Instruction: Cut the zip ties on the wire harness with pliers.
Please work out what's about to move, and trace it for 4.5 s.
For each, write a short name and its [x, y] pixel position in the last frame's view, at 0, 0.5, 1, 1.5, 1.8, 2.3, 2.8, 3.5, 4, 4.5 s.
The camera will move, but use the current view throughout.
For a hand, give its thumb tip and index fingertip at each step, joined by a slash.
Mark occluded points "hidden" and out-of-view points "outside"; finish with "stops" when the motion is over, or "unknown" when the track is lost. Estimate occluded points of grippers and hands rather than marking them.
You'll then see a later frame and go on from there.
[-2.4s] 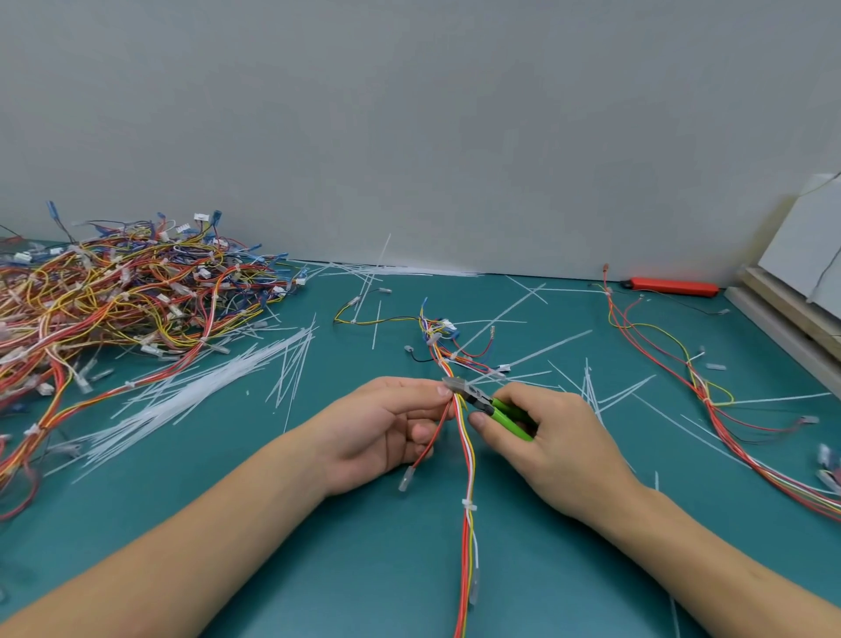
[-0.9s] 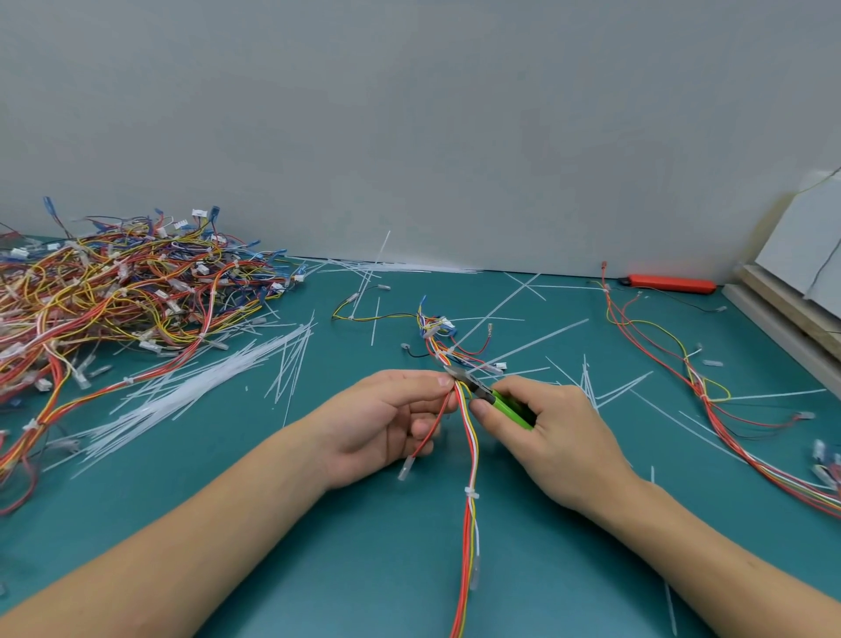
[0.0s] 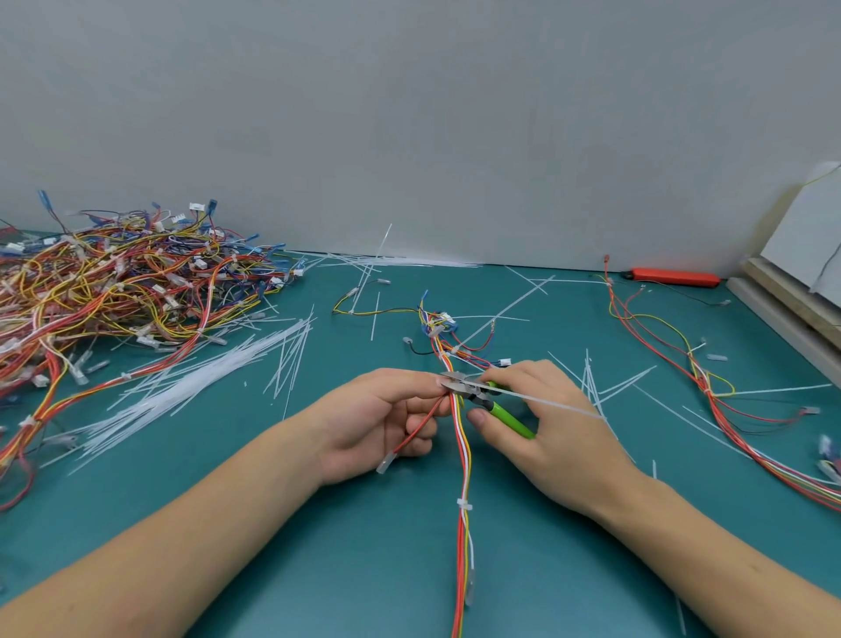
right hand: [475, 409]/[475, 389] [474, 408]/[479, 395] [479, 407]/[502, 416] [475, 412]/[472, 391] [475, 411]/[475, 398] [481, 410]/[496, 415] [480, 413]/[471, 393] [485, 415]/[505, 421] [474, 411]/[475, 393] [476, 409]/[505, 419]

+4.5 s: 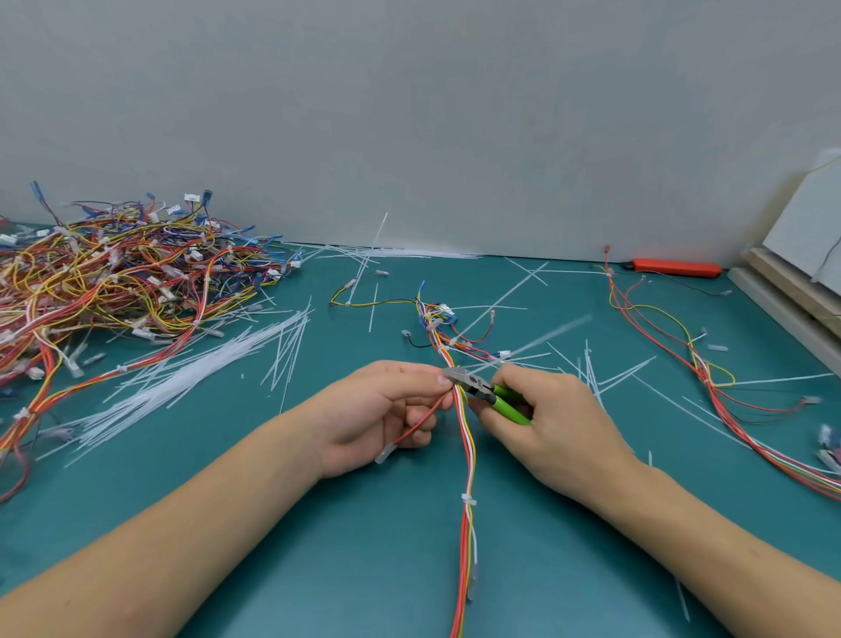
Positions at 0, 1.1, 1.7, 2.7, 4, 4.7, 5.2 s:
right hand: [474, 400]/[503, 410] [473, 407]/[472, 385] [485, 404]/[515, 413] [480, 405]/[509, 413] [484, 407]/[512, 413] [490, 412]/[479, 398] [487, 409]/[514, 415]

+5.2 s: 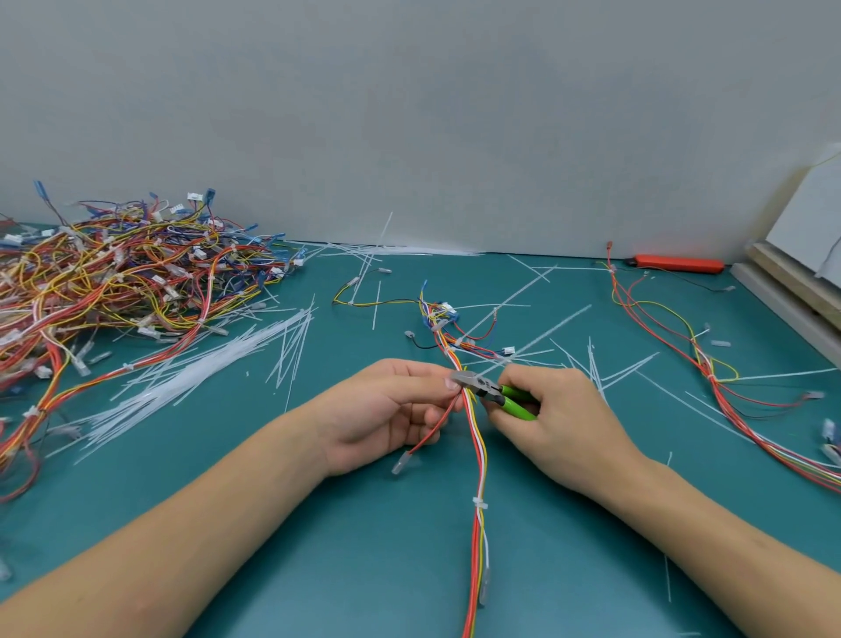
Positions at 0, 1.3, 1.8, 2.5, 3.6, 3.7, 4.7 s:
right hand: [491, 405]/[518, 411] [495, 410]/[519, 416] [485, 405]/[490, 396] [492, 405]/[510, 411] [487, 403]/[513, 412] [493, 404]/[521, 412] [493, 406]/[522, 414]

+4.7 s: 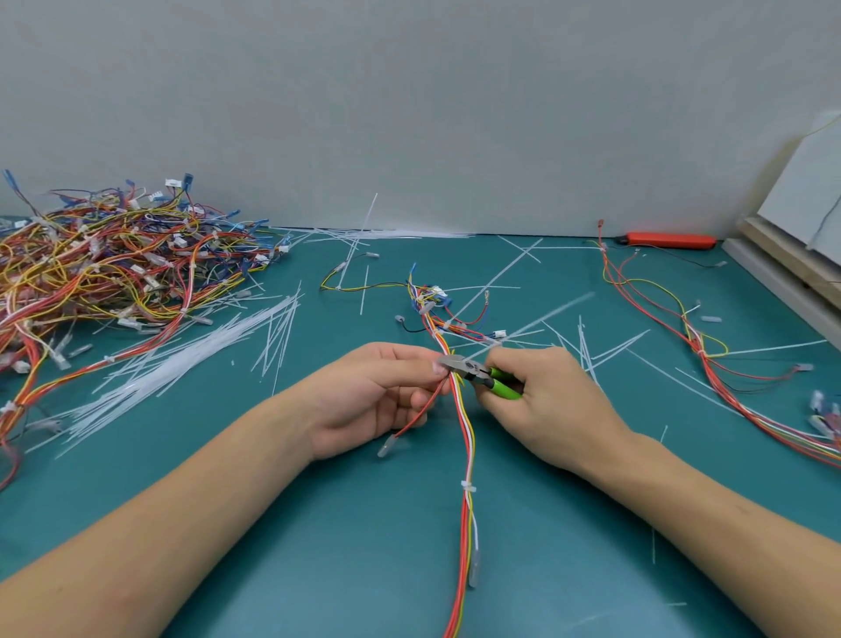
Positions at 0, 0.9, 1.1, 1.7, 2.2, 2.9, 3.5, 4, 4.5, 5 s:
right hand: [482, 388]/[511, 395] [487, 390]/[489, 391] [485, 389]/[514, 396] [476, 385]/[474, 377] [482, 385]/[488, 388] [479, 388]/[482, 380] [482, 386]/[513, 394] [484, 391]/[477, 379] [480, 385]/[514, 397] [484, 387]/[476, 386]

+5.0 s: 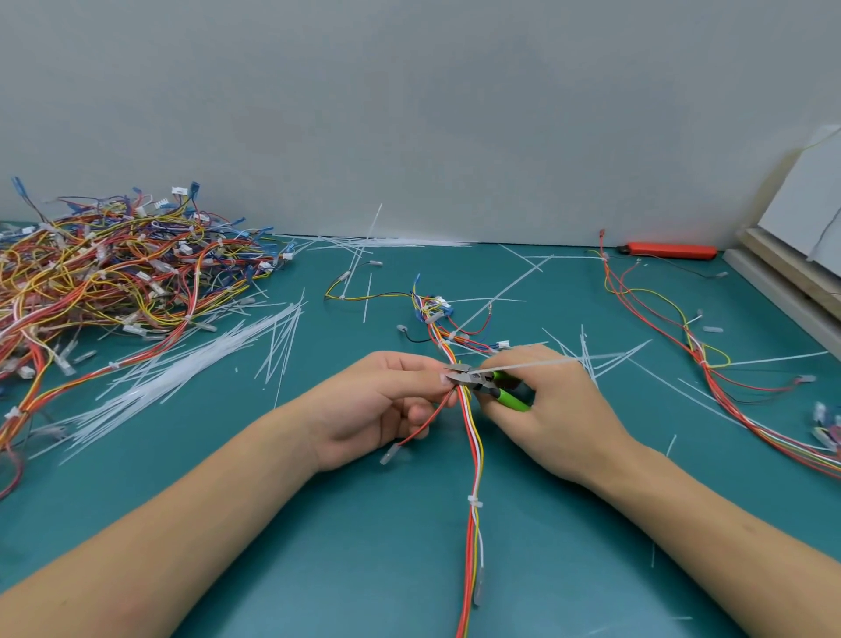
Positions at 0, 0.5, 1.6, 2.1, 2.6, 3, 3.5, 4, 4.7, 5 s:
right hand: [486, 396]/[478, 394] [489, 398]/[513, 406] [481, 397]/[495, 403] [483, 398]/[490, 398] [486, 399]/[489, 395] [487, 398]/[476, 381] [479, 394]/[490, 395] [482, 394]/[484, 394] [478, 384]/[493, 397] [483, 390]/[493, 399]

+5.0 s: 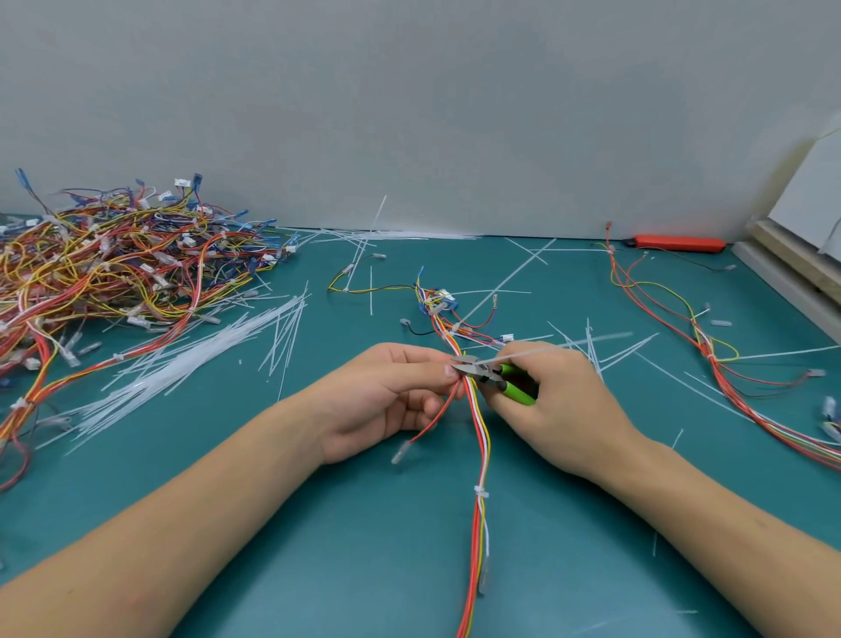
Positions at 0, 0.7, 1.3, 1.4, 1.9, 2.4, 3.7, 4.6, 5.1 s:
right hand: [488, 383]/[497, 392] [485, 386]/[517, 401] [489, 387]/[491, 392] [490, 387]/[515, 400] [487, 390]/[509, 398] [485, 390]/[495, 393] [482, 384]/[507, 399] [489, 389]/[498, 395] [489, 390]/[489, 383]

